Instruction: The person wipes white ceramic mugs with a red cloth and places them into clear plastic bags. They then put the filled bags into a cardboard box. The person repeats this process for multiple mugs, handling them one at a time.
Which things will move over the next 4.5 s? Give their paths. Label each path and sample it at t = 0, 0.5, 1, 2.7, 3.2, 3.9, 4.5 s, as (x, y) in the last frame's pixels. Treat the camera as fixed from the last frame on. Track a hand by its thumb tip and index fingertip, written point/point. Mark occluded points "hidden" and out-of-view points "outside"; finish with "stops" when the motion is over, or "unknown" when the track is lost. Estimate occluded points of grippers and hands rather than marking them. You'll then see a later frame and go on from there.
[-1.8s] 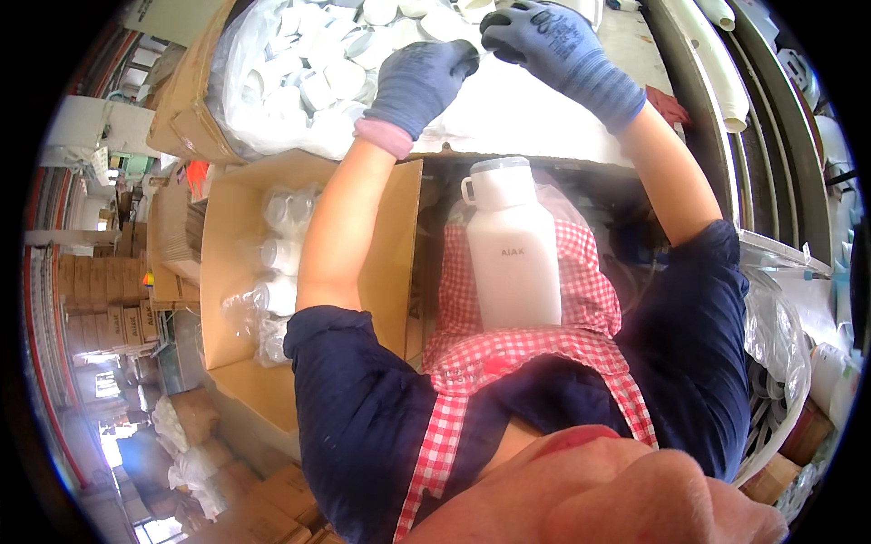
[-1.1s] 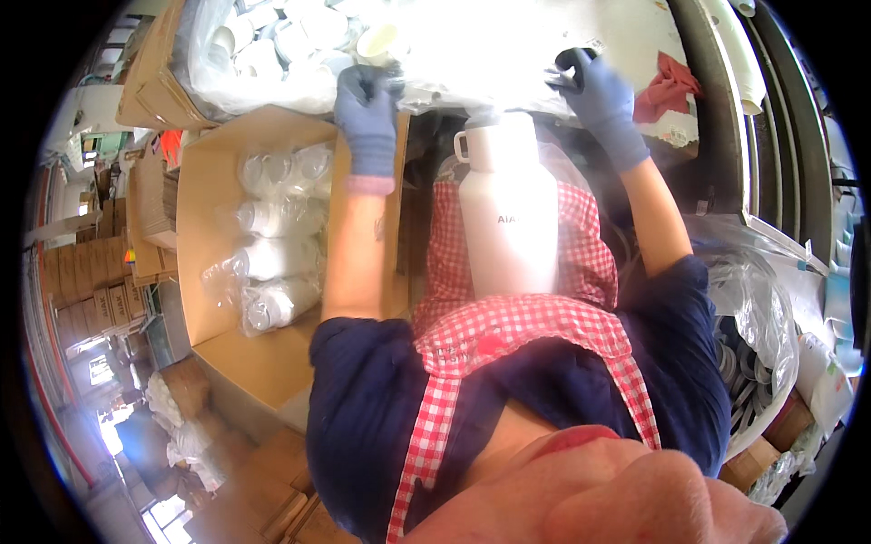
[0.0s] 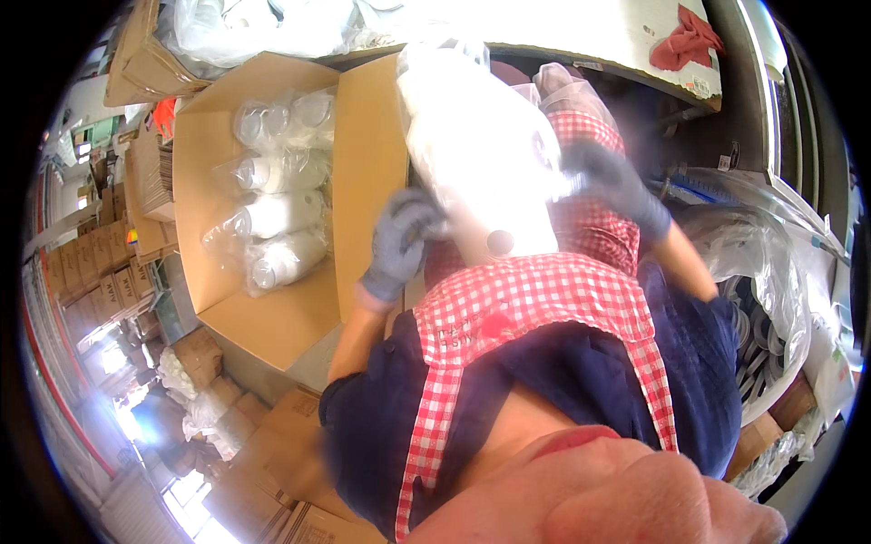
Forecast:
white lidded thermos jug: (479, 156) (442, 171) (217, 236) hidden (257, 311) stops
red cloth: (686, 41) (686, 41) (686, 41) (686, 41) outside outside outside
clear plastic bag: (476, 143) (429, 153) (189, 298) hidden (261, 313) stops
left hand: (428, 235)/(437, 222) (412, 282)/(428, 261) (221, 137)/(216, 100) outside (414, 22)/outside (460, 50)/outside (470, 55)/outside
right hand: (572, 193)/(559, 169) (523, 174)/(511, 153) (341, 48)/(299, 14) outside outside (532, 25)/outside outside

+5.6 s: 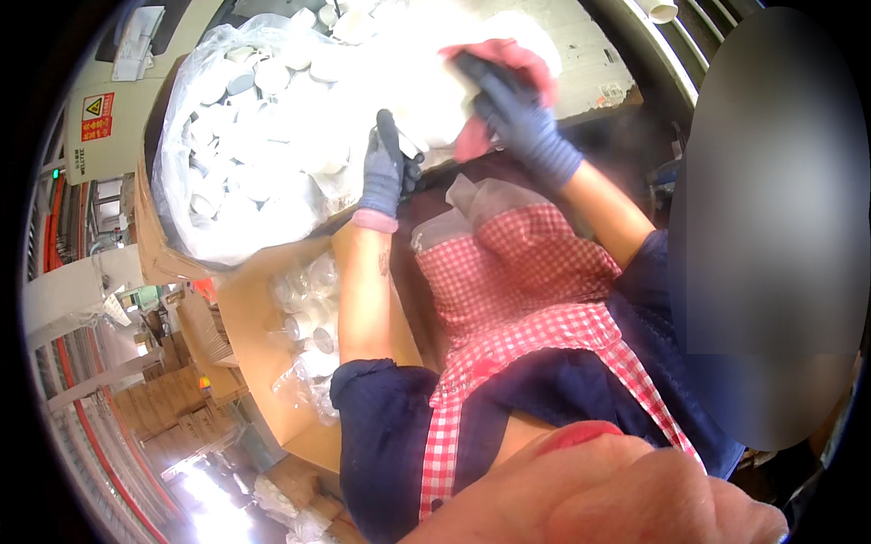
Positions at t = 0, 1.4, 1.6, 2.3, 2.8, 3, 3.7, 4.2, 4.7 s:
white thermos jug: (456, 98) (408, 156) (402, 154) (355, 219) (335, 318) (410, 279) (428, 268) (446, 266) (471, 271)
red cloth: (506, 75) (473, 57) stops
grey plastic base ring: hidden hidden (728, 228) (402, 137) hidden hidden hidden hidden hidden
white cup lid with grey top: hidden hidden hidden hidden (290, 207) (290, 207) (419, 184) (390, 212) (422, 220)
left hand: (377, 117)/(407, 137) (325, 187)/(330, 173) (333, 189)/(342, 175) (382, 234)/(367, 204) (346, 267)/(329, 235) (397, 210)/(396, 195) (338, 231)/(347, 194) (375, 177)/(364, 159) (379, 200)/(373, 182)
right hand: (476, 103)/(463, 67) (695, 253)/(697, 246) (744, 235)/(744, 218) (450, 189)/(416, 149) (425, 161)/(427, 158) (332, 152)/(313, 160) (418, 135)/(411, 135) (401, 199)/(384, 192) (428, 208)/(417, 204)

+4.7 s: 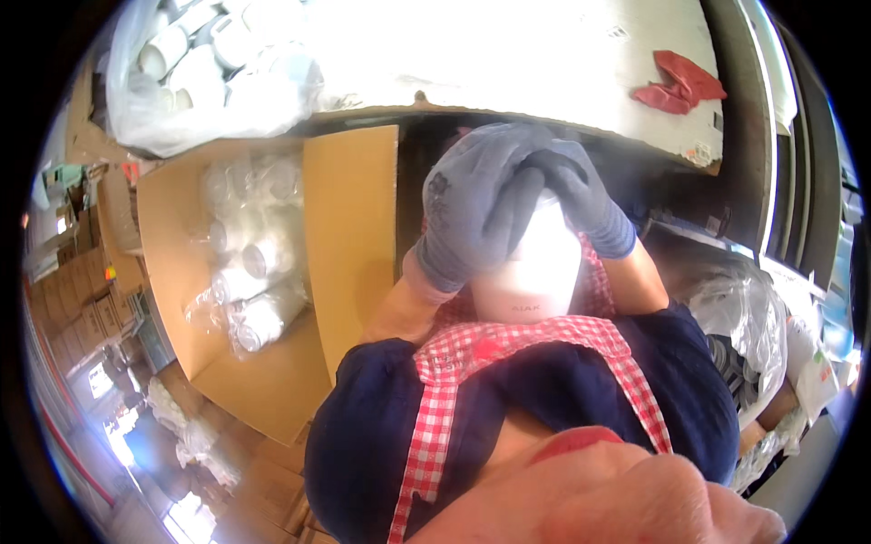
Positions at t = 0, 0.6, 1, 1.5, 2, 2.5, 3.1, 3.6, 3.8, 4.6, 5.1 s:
white thermos jug: (527, 272) (509, 246) (509, 246) (509, 246) (509, 246) (509, 246) (509, 246) (509, 246) (509, 246) (515, 240) (498, 268)
white cup lid with grey top: (542, 211) (499, 168) (499, 168) (499, 168) (499, 168) (499, 168) (499, 168) (499, 168) (499, 168) (508, 155) (486, 191)
clear plastic bag: hidden (493, 45) (497, 23) (491, 23) (523, 40) (440, 5) (427, 24) (475, 67) (492, 112) (512, 232) (496, 278)
left hand: (530, 164)/(543, 135) (401, 39)/(384, 20) (470, 40)/(445, 3) (461, 33)/(450, 22) (518, 52)/(499, 41) (299, 4)/outside (395, 37)/(391, 11) (375, 103)/(377, 81) (422, 151)/(423, 134) (449, 349)/(456, 338) (514, 306)/(577, 296)
right hand: (526, 171)/(510, 151) (509, 34)/(514, 33) outside/(505, 4) outside (562, 48)/(551, 36) (548, 5)/outside (489, 46)/(470, 28) (563, 63)/(568, 46) (565, 121)/(554, 91) (589, 293)/(587, 269) (540, 302)/(543, 254)

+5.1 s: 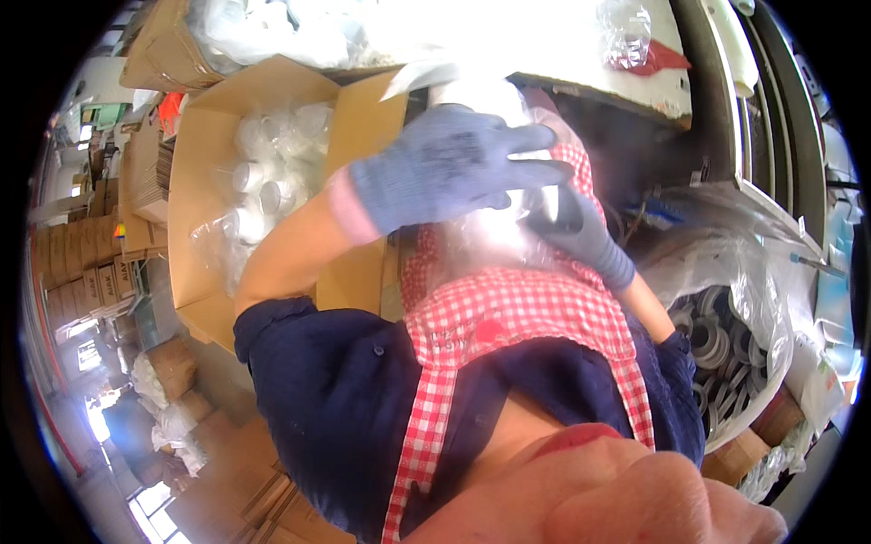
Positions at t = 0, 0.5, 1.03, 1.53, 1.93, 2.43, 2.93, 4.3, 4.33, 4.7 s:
white thermos jug: (490, 184) (430, 222) (257, 281) (266, 240) (259, 287) hidden hidden (211, 341) stops
white thermos jug: outside outside outside outside hidden hidden outside (533, 20) (530, 22) (529, 27)
red cloth: (653, 57) (653, 57) (653, 57) (653, 57) (653, 57) (653, 57) (653, 57) (652, 15) (656, 22) (650, 23)
clear plastic bag: (487, 184) (404, 217) (241, 285) (246, 248) (251, 294) hidden hidden (201, 351) stops
left hand: (503, 195)/(558, 176) (451, 193)/(477, 179) (238, 237)/(235, 235) (251, 196)/(247, 189) (219, 263)/(210, 254) (274, 89)/(274, 33) unknown
right hand: (531, 225)/(531, 180) outside outside unknown

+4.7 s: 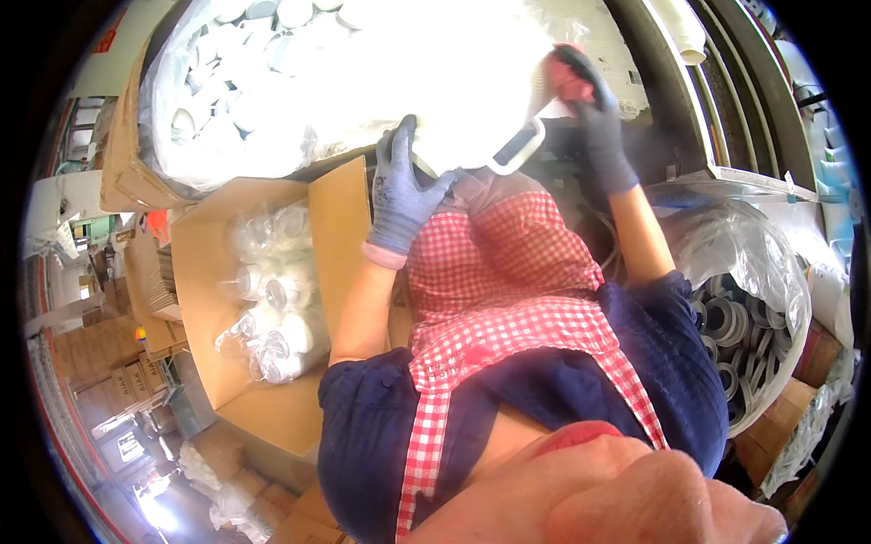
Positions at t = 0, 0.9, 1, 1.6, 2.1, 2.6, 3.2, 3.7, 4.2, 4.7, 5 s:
white thermos jug: (479, 106) (476, 106) (481, 94) (384, 78) (383, 99) (498, 137) (441, 170) (438, 187) (431, 222) (439, 238) (408, 223)
red cloth: (566, 79) (471, 56) (521, 31) (561, 46) stops
grey plastic base ring: hidden hidden hidden hidden hidden (703, 194) (526, 139) hidden hidden hidden hidden
white cup lid with grey top: outside outside outside outside outside outside outside outside outside outside (364, 12)
left hand: (451, 172)/(409, 119) (441, 158)/(459, 124) (443, 159)/(460, 123) (311, 102)/(307, 89) (289, 113)/(295, 108) (450, 183)/(452, 147) (415, 197)/(400, 154) (321, 243)/(307, 190) (381, 184)/(363, 146) (423, 184)/(438, 155) (388, 199)/(406, 156)
right hand: (564, 91)/(567, 60) (482, 73)/(460, 63) (520, 42)/(508, 26) (767, 276)/(769, 273) (696, 280)/(693, 279) (718, 235)/(724, 211) (538, 200)/(528, 148) (543, 133)/(536, 96) (521, 215)/(514, 192) (388, 23)/(379, 23) (381, 13)/(375, 10)

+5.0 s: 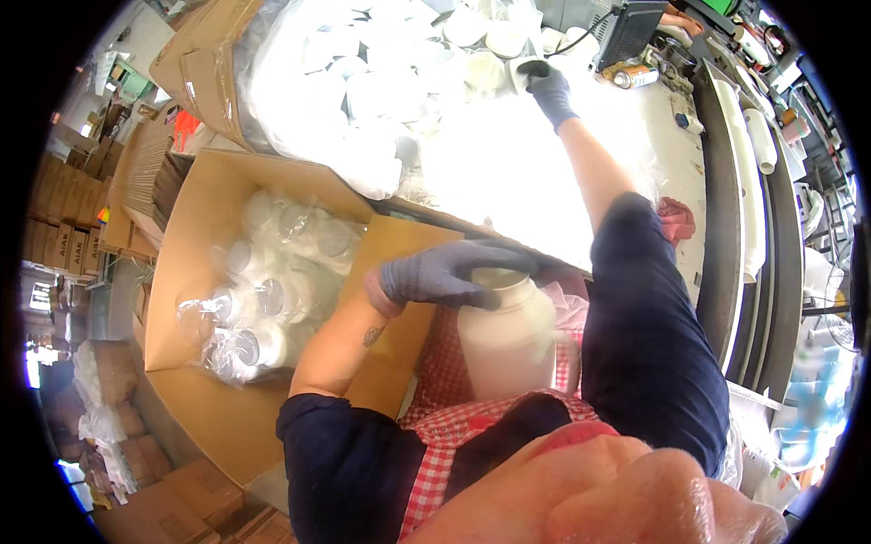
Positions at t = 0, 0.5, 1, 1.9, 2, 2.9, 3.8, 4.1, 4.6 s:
white thermos jug: (508, 337) (515, 375) (536, 377) (536, 359) (535, 354) (539, 364) (540, 364) (516, 349) (499, 345)
white cup lid with grey top: (528, 73) (627, 302) (555, 290) (558, 317) (552, 307) (550, 291) (551, 301) (520, 276) (494, 273)
clear plastic bag: hidden hidden hidden hidden hidden (618, 198) (541, 303) (515, 303) (495, 319)
left hand: (499, 305)/(529, 265) (533, 312)/(546, 273) (481, 236)/(507, 214) (570, 300)/(586, 279) (562, 290)/(577, 267) (597, 158)/(577, 136) (529, 370)/(549, 348) (485, 372)/(494, 363) (446, 379)/(451, 365)
right hand: (522, 77)/(517, 70) (662, 310)/(638, 268) (581, 260)/(558, 229) (555, 300)/(548, 282) (552, 292)/(546, 273) (656, 248)/(648, 234) (572, 319)/(560, 297) (546, 310)/(537, 289) (522, 313)/(517, 298)

